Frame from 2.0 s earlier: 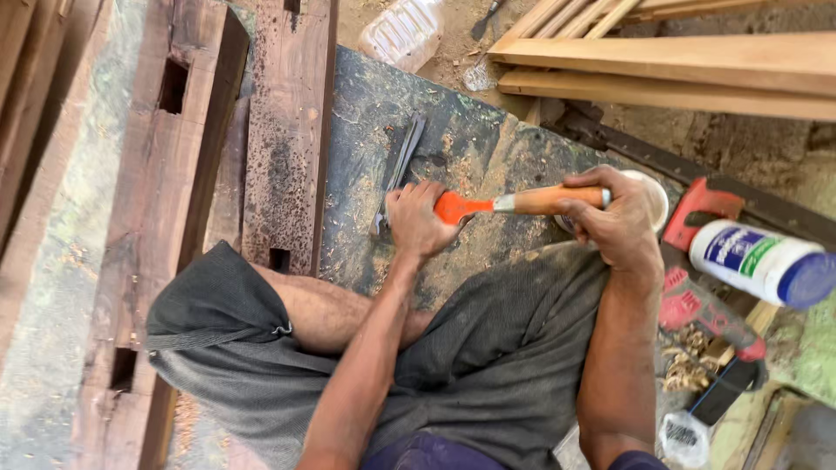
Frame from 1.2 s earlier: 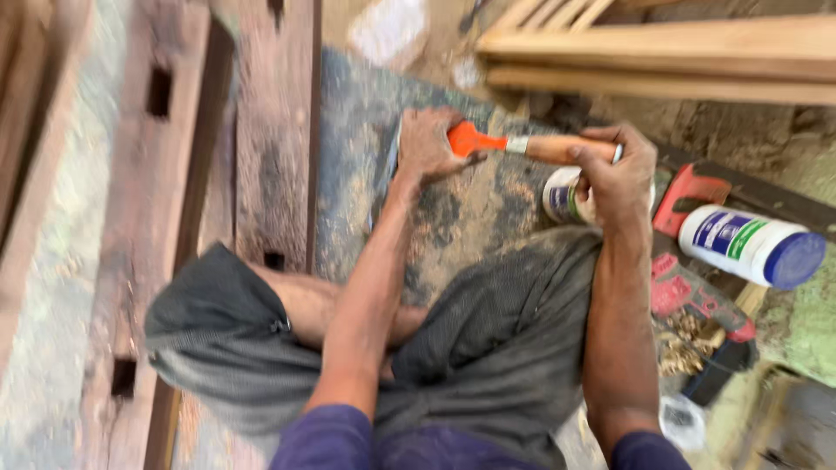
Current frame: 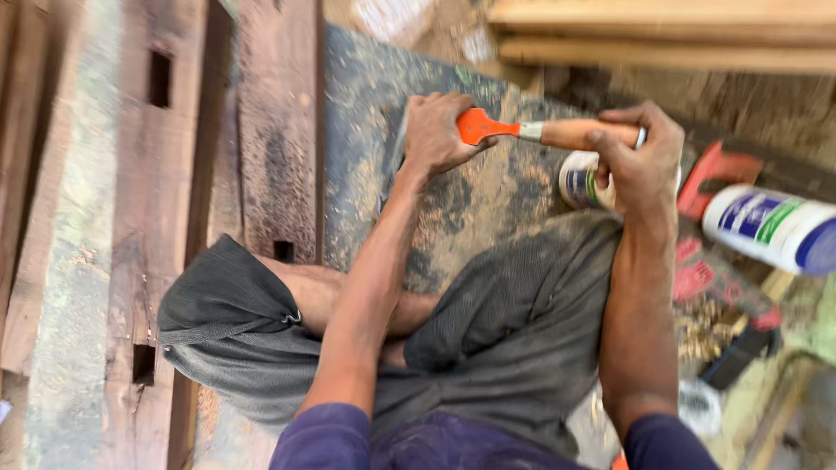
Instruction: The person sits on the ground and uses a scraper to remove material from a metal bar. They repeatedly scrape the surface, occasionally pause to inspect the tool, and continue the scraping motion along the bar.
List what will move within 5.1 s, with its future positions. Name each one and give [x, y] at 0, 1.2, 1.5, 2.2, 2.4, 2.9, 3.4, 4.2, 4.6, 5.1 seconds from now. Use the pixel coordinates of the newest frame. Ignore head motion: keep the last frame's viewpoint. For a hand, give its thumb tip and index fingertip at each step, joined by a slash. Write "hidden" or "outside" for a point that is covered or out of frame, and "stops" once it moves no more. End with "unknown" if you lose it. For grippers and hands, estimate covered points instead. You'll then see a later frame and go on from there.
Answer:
wide orange chisel with wooden handle: [512, 129] [508, 140] [486, 193] [480, 196] [493, 125] [455, 202] [454, 167] [439, 185] [435, 189] [435, 192]
left hand: [498, 155]/[467, 124] [491, 165]/[466, 135] [473, 199]/[450, 174] [466, 198]/[443, 181] [472, 150]/[451, 131] [428, 180]/[445, 157] [405, 124]/[362, 86] [360, 84]/[369, 121] [381, 92]/[369, 129] [354, 84]/[366, 125]
right hand: [592, 141]/[601, 129] [585, 160]/[592, 146] [559, 195]/[563, 179] [555, 192]/[560, 176] [569, 136]/[578, 125] [483, 263]/[482, 220] [452, 199]/[459, 199] [438, 213]/[448, 191] stops

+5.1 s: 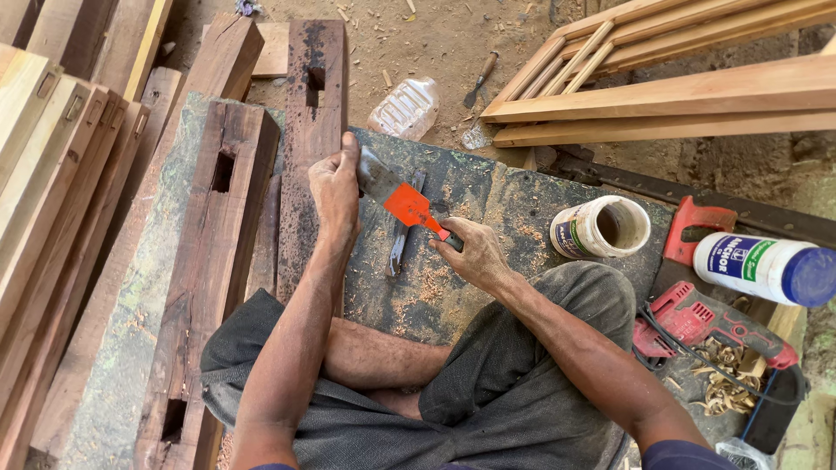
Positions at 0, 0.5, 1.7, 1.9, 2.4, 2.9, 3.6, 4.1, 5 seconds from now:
wide orange chisel with wooden handle: [428, 222] [434, 220] [454, 235] [464, 249] [465, 253] [461, 247] [461, 226] [467, 224] [461, 249]
left hand: [353, 140]/[366, 171] [353, 143]/[369, 167] [376, 184]/[371, 180] [426, 238]/[403, 204] [439, 262]/[415, 216] [446, 271]/[416, 213] [449, 258]/[415, 199] [454, 244]/[419, 183] [459, 275]/[414, 221]
right hand: [432, 245]/[441, 224] [433, 243]/[445, 221] [444, 244]/[431, 219] [453, 257]/[435, 231] [468, 254]/[436, 234] [464, 249]/[435, 227] [459, 243]/[434, 219] [466, 224]/[439, 201] [455, 252]/[442, 240]

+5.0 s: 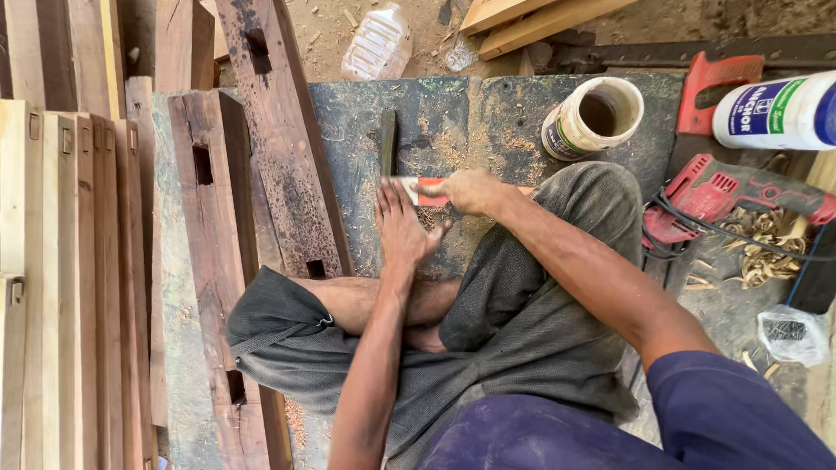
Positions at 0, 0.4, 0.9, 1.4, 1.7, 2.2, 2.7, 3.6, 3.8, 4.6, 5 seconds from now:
wide orange chisel with wooden handle: [448, 192] [454, 174] [458, 191] [451, 193] [489, 194] [516, 215] [517, 220] [506, 218] [502, 217] [506, 223] [487, 221]
left hand: [450, 218]/[392, 178] [450, 198]/[402, 157] [452, 211]/[410, 165] [390, 230]/[352, 224] [454, 185]/[416, 165] [446, 147]/[451, 175] [462, 170]/[439, 164] [450, 178]/[416, 183] [446, 179]/[417, 179] [451, 183]/[441, 148] [416, 179]/[417, 177]
right hand: [444, 196]/[430, 187] [450, 181]/[424, 164] [459, 202]/[433, 181] [455, 192]/[444, 190] [489, 180]/[478, 197] [513, 204]/[487, 217] [512, 206]/[486, 221] [499, 208]/[471, 216] [498, 209]/[469, 216] [498, 213]/[470, 220] [479, 221]/[464, 226]

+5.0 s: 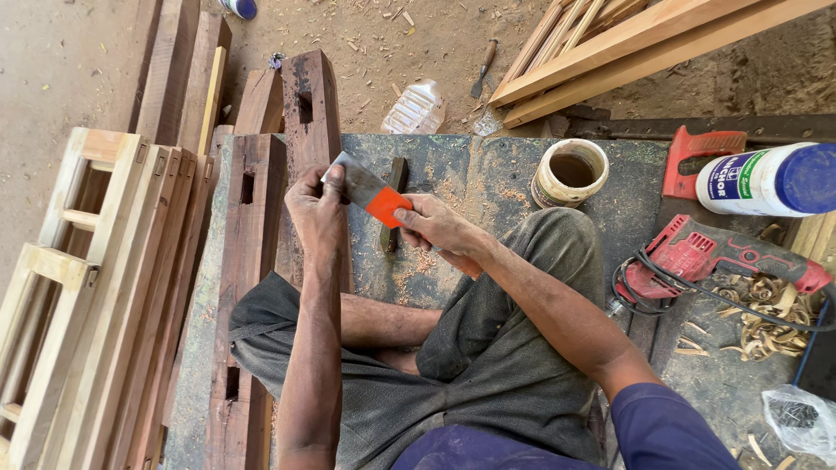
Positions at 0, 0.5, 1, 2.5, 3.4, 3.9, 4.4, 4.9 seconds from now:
wide orange chisel with wooden handle: [404, 217] [364, 210] [373, 200] [406, 199] [397, 165] [400, 171] [392, 163] [399, 192]
left hand: [338, 169]/[345, 171] [279, 179]/[286, 187] [313, 184]/[306, 179] [400, 193]/[397, 199] [384, 152]/[389, 165] [390, 157]/[391, 168] [385, 160]/[383, 169] [386, 182]/[386, 194]
right hand: [395, 214]/[392, 224] [393, 246]/[407, 226] [395, 230]/[408, 209] [434, 196]/[430, 177] [422, 174]/[423, 156] [421, 175]/[423, 157] [413, 171]/[419, 159] [420, 184]/[421, 171]

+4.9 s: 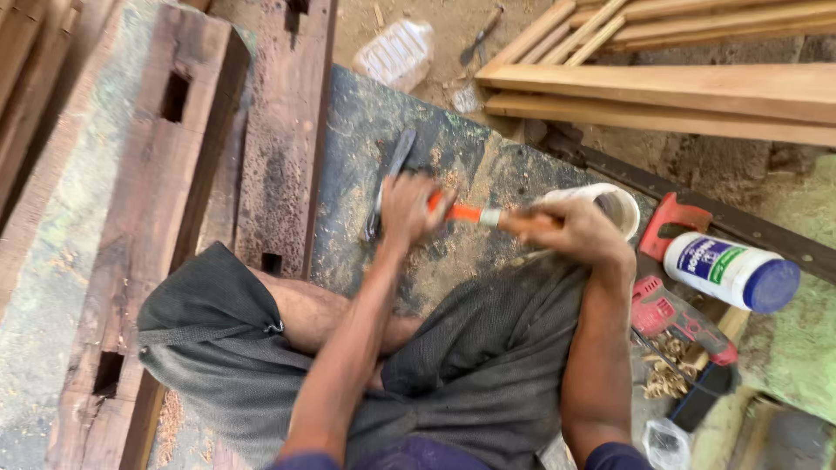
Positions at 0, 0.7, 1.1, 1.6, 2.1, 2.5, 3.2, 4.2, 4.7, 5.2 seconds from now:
wide orange chisel with wooden handle: [473, 214] [483, 179] [464, 231] [466, 236] [476, 194] [479, 174] [476, 177] [479, 171] [471, 225] [464, 236]
left hand: [454, 192]/[436, 198] [466, 164]/[450, 166] [447, 206]/[430, 217] [450, 209]/[435, 211] [467, 177]/[446, 181] [467, 162]/[450, 164] [465, 165]/[447, 168] [465, 170]/[444, 171] [455, 201]/[435, 209] [448, 205]/[432, 212]
right hand: [523, 231]/[518, 210] [523, 213]/[526, 194] [515, 245]/[511, 220] [518, 253]/[513, 225] [523, 225]/[521, 203] [520, 212]/[525, 198] [518, 215]/[514, 194] [516, 211]/[518, 196] [525, 244]/[519, 220] [519, 253]/[517, 233]

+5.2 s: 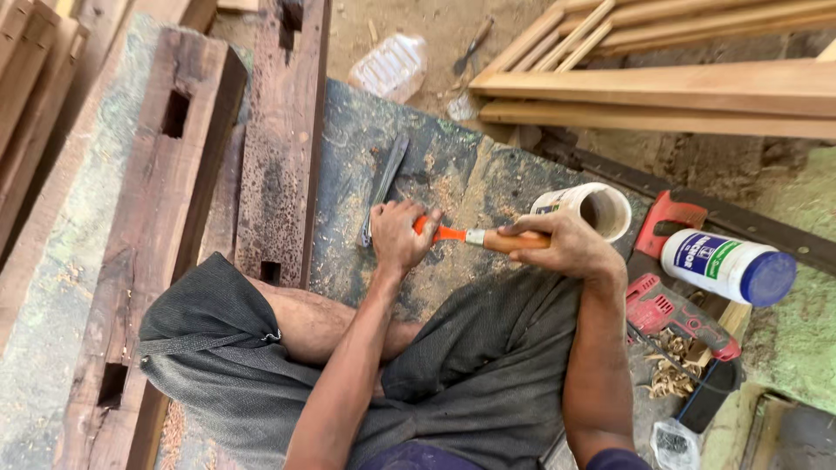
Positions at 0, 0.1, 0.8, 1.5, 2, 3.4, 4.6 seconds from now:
wide orange chisel with wooden handle: [458, 235] [466, 217] [473, 172] [477, 169] [473, 175] [471, 172] [474, 196]
left hand: [441, 204]/[425, 211] [447, 194]/[430, 202] [457, 155]/[437, 163] [464, 182]/[445, 146] [463, 191]/[442, 166] [462, 188]/[438, 159] [469, 213]/[445, 188]
right hand: [514, 250]/[511, 231] [520, 243]/[515, 218] [521, 211]/[522, 184] [523, 199]/[526, 178] [527, 209]/[524, 186] [522, 200]/[520, 181] [525, 213]/[523, 196]

